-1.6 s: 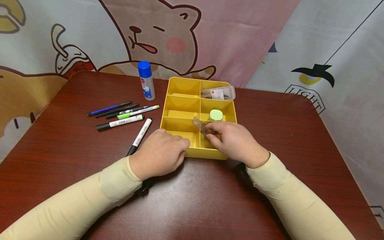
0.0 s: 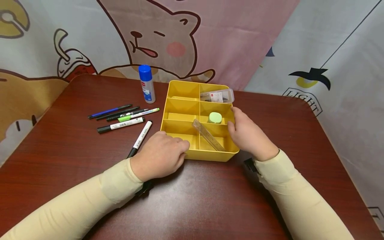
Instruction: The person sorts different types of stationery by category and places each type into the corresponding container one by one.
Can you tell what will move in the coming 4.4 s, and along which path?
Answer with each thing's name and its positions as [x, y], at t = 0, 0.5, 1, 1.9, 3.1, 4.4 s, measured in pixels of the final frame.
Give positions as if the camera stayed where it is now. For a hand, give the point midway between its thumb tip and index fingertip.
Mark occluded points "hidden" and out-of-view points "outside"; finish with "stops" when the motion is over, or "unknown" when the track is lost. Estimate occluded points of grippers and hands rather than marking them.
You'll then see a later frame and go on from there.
white marker with black cap: [140, 139] [141, 137] [142, 136] [147, 120] [174, 135] [177, 137]
left hand: [182, 154] [175, 134] [139, 145] [143, 131] [168, 133] [131, 123]

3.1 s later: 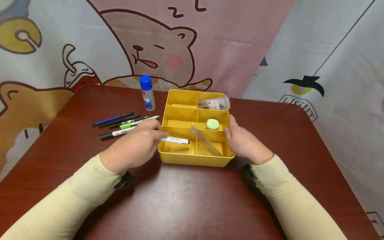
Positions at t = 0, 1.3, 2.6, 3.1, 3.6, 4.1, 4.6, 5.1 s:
white marker with black cap: [120, 133] [120, 133] [122, 133] [126, 126] [135, 124] [147, 134] [153, 138] [157, 143]
left hand: [166, 138] [132, 129] [111, 138] [115, 133] [124, 130] [135, 136] [141, 140] [146, 142]

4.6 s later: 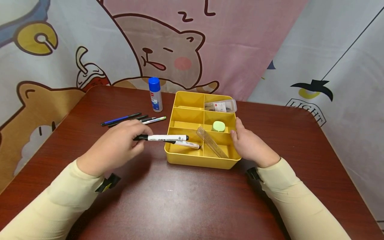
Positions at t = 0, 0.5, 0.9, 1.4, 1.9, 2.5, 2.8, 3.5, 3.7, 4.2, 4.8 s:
white marker with black cap: [184, 143] [184, 143] [184, 143] [184, 143] [184, 143] [184, 143] [184, 140] [184, 138] [184, 137] [185, 137] [183, 135]
white marker with black cap: [162, 138] [166, 143] [171, 143] [177, 146] [180, 148] [182, 150] [181, 148] [181, 143] [182, 142] stops
left hand: [149, 139] [154, 142] [159, 143] [164, 144] [169, 146] [171, 146] [171, 145] [174, 141] [174, 138] [175, 136] [172, 129]

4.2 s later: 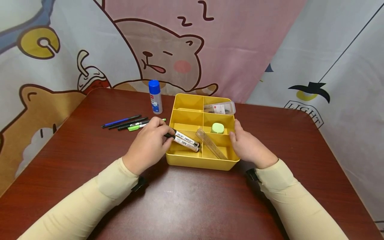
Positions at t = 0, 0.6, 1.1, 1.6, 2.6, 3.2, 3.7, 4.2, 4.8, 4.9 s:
green and white pen: [143, 125] [143, 125] [143, 125] [143, 125] [149, 129] [150, 125] [152, 120] [152, 122] [155, 131] [156, 132]
left hand: [174, 137] [172, 131] [146, 117] [133, 124] [137, 131] [136, 129] [137, 126] [137, 129] [139, 136] [140, 136]

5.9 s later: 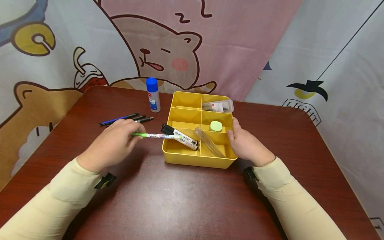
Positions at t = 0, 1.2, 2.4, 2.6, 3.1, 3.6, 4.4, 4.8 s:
green and white pen: [158, 135] [163, 137] [167, 139] [167, 139] [169, 140] [169, 140] [172, 142] [173, 142]
left hand: [144, 137] [150, 137] [154, 140] [155, 140] [156, 142] [157, 142] [161, 144] [162, 144]

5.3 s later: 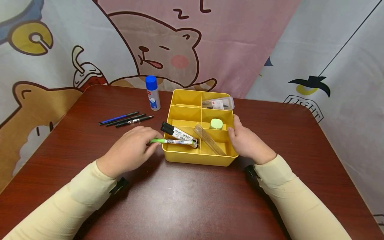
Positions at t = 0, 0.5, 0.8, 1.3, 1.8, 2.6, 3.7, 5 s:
green and white pen: [173, 141] [173, 141] [174, 140] [174, 140] [176, 140] [181, 143] [179, 147] [179, 147]
left hand: [162, 144] [163, 143] [163, 143] [164, 142] [167, 141] [172, 141] [126, 122] [125, 125]

